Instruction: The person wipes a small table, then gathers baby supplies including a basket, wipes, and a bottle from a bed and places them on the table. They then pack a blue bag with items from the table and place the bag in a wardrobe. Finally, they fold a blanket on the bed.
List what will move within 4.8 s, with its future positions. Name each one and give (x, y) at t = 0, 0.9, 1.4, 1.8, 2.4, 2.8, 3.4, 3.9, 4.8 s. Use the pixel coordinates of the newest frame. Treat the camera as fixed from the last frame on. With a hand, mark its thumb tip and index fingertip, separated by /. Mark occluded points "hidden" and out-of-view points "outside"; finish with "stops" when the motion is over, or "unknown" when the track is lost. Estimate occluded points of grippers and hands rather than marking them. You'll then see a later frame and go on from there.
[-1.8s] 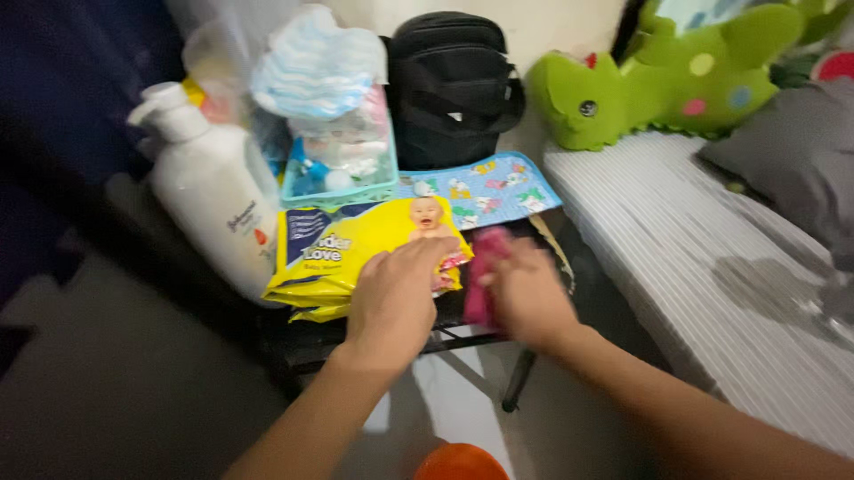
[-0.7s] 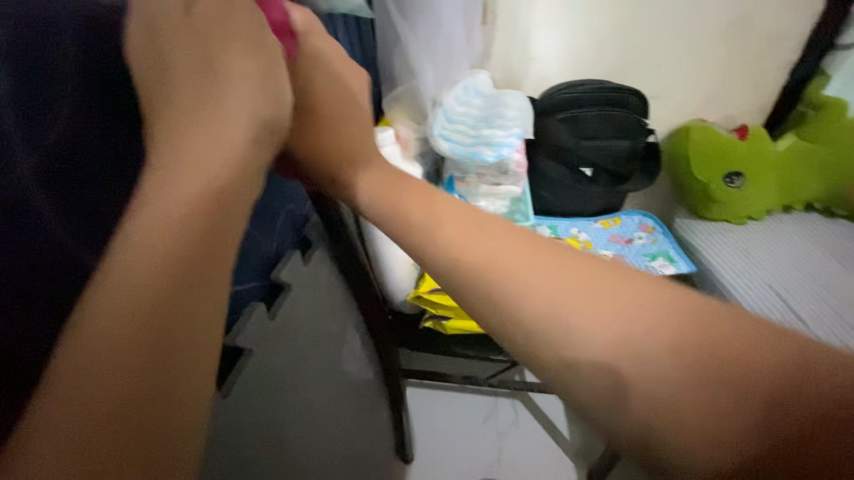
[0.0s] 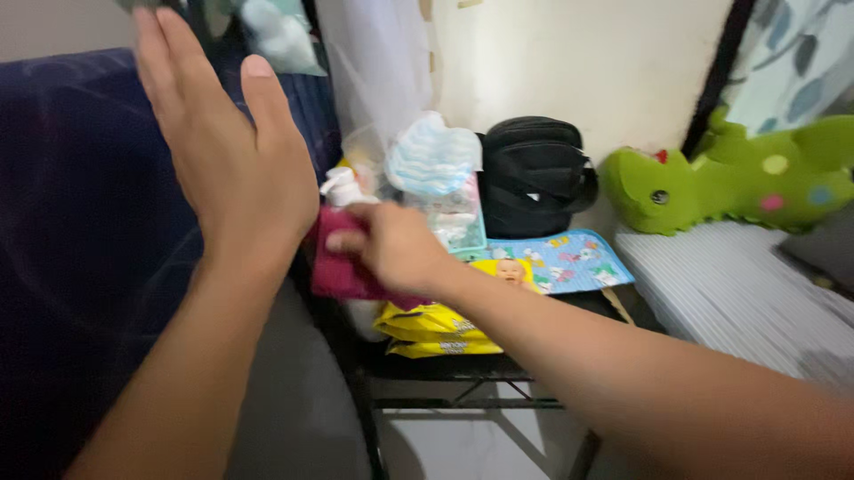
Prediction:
pink cleaning cloth: (340, 260) (794, 445) outside outside outside outside outside stops
clear water bottle with white lid: outside outside outside outside outside outside outside outside (703, 233)
left hand: (251, 78)/(171, 16) (639, 340)/(614, 285) (586, 410)/(578, 420) (551, 456)/outside outside/(502, 478) outside (663, 373)/(663, 363) outside (700, 221)/(678, 184)
right hand: (333, 243)/(347, 227) (771, 351)/(699, 337) (721, 434)/(624, 414) (649, 460)/(566, 461) outside outside (684, 398)/(670, 393) outside (675, 239)/(724, 217)

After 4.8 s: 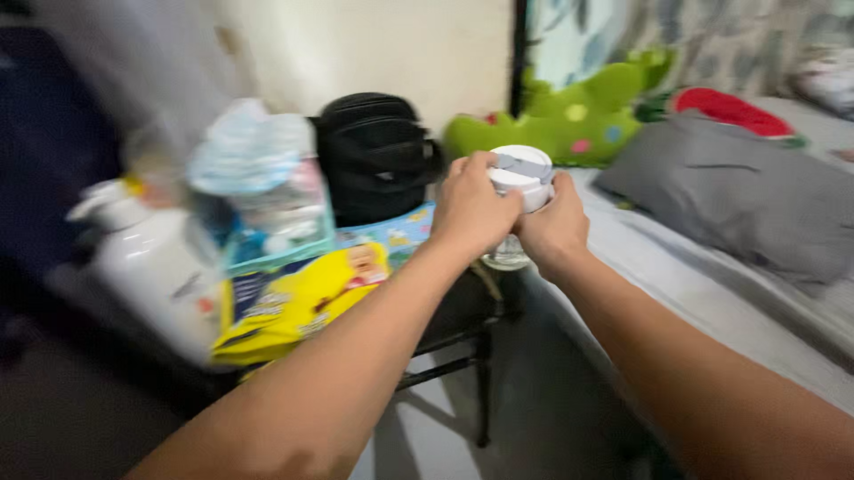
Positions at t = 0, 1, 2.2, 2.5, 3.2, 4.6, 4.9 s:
clear water bottle with white lid: (515, 204) (404, 282) (378, 385) stops
left hand: (513, 191)/(491, 157) (396, 277)/(381, 218) outside outside outside outside outside
right hand: (502, 213)/(542, 183) (503, 320)/(535, 303) outside outside outside outside outside

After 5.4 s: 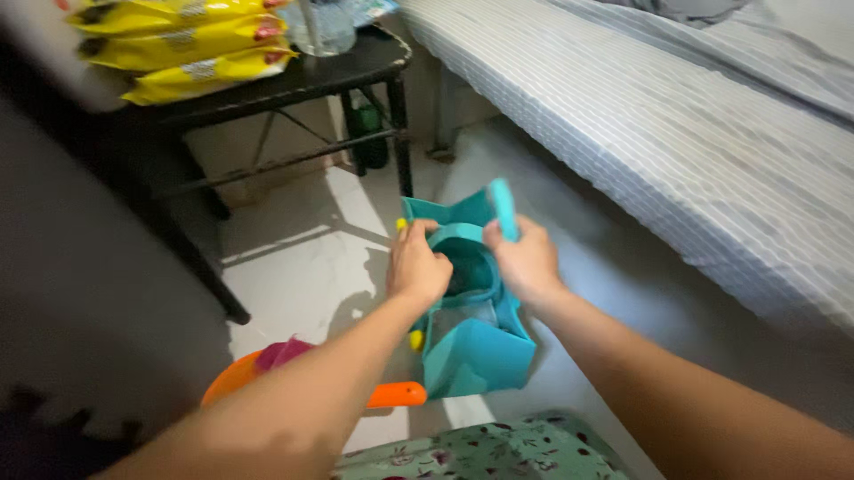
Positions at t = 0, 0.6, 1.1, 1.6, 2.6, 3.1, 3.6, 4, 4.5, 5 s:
teal felt bag with pom-poms: (466, 296) (467, 296) (469, 310) (511, 340) (489, 261) (476, 320) (449, 339) (492, 330) (472, 317) (457, 326)
left hand: (436, 255)/(431, 225) (443, 253)/(443, 235) (450, 273)/(449, 274) (426, 254)/(441, 233) (436, 184)/(430, 216) (441, 283)/(443, 293) (433, 297)/(433, 308) (452, 323)/(443, 278) (432, 331)/(427, 306) (427, 305)/(428, 314)
right hand: (489, 235)/(490, 232) (519, 199)/(517, 199) (516, 197)/(514, 206) (487, 210)/(487, 219) (482, 18)/(479, 43) (472, 191)/(483, 193) (454, 262)/(436, 250) (479, 331)/(465, 308) (468, 207)/(469, 192) (471, 211)/(471, 180)

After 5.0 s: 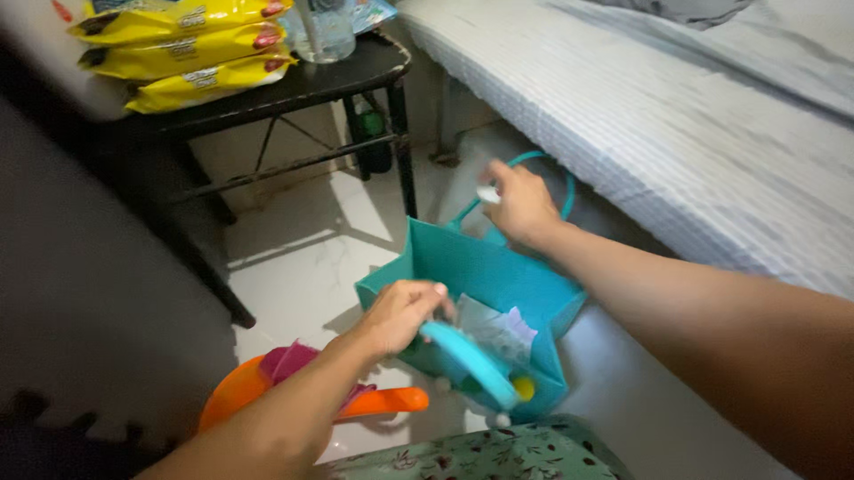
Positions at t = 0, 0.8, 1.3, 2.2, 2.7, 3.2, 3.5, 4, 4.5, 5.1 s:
teal felt bag with pom-poms: (474, 320) (479, 348) (502, 310) stops
pink patterned diaper: (496, 331) (471, 308) (419, 87) outside outside hidden hidden hidden hidden hidden
light blue baby shoe: hidden hidden hidden hidden hidden hidden hidden hidden (424, 279) (401, 184)
light blue baby shoe: hidden hidden hidden hidden hidden hidden hidden hidden (470, 292) (529, 242)
left hand: (445, 300)/(445, 309) (447, 276)/(444, 287) (408, 106)/(401, 91) outside outside (415, 286)/(422, 287) (417, 330)/(414, 333) (429, 356)/(425, 356) (432, 278)/(421, 280) (396, 176)/(379, 170)
right hand: (485, 210)/(484, 181) (486, 304)/(483, 294) (491, 136)/(500, 150) outside outside (436, 226)/(436, 232) (455, 332)/(469, 338) (459, 373)/(474, 381) (461, 294)/(475, 310) (476, 199)/(496, 216)

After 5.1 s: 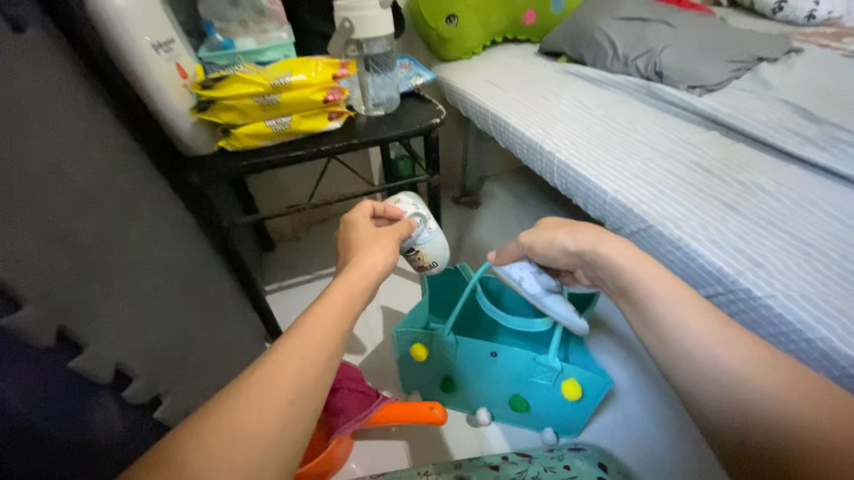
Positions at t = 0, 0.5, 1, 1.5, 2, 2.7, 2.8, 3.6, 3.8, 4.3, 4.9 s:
light blue baby shoe: (419, 233) (477, 159) (468, 162) (451, 148) (428, 99) (425, 109) (426, 109) (429, 111) (430, 101) (435, 90) (445, 78)
light blue baby shoe: (540, 293) (520, 197) (484, 232) (393, 190) (407, 114) (405, 120) (403, 120) (408, 123) (406, 114) (401, 100) (407, 81)
left hand: (415, 225)/(399, 219) (426, 150)/(418, 139) (417, 133)/(412, 113) (406, 193)/(409, 181) (427, 130)/(404, 104) (420, 130)/(393, 117) (416, 135)/(391, 112) (406, 153)/(413, 133) (406, 153)/(413, 127) (414, 168)/(415, 118) (475, 327)/(467, 260)
right hand: (490, 250)/(509, 267) (521, 146)/(497, 170) (451, 183)/(437, 183) (457, 170)/(442, 165) (441, 113)/(443, 110) (434, 121)/(442, 117) (435, 125)/(442, 118) (434, 131)/(439, 115) (433, 134)/(443, 107) (430, 150)/(473, 88) (518, 328)/(508, 267)

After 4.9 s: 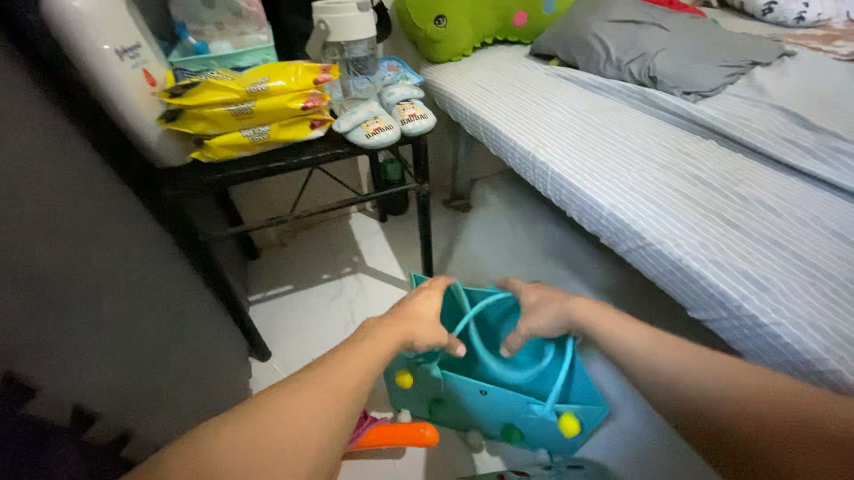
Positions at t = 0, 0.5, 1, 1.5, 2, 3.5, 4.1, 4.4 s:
teal felt bag with pom-poms: (491, 373) (490, 380) (483, 301) (440, 345) (419, 391) hidden hidden hidden
left hand: (460, 355)/(453, 281) (482, 293)/(475, 274) (370, 223)/(331, 223) (300, 188)/(271, 184) outside unknown
right hand: (505, 355)/(496, 287) (492, 324)/(493, 267) (561, 62)/(558, 72) (515, 162)/(532, 62) (501, 101)/outside unknown

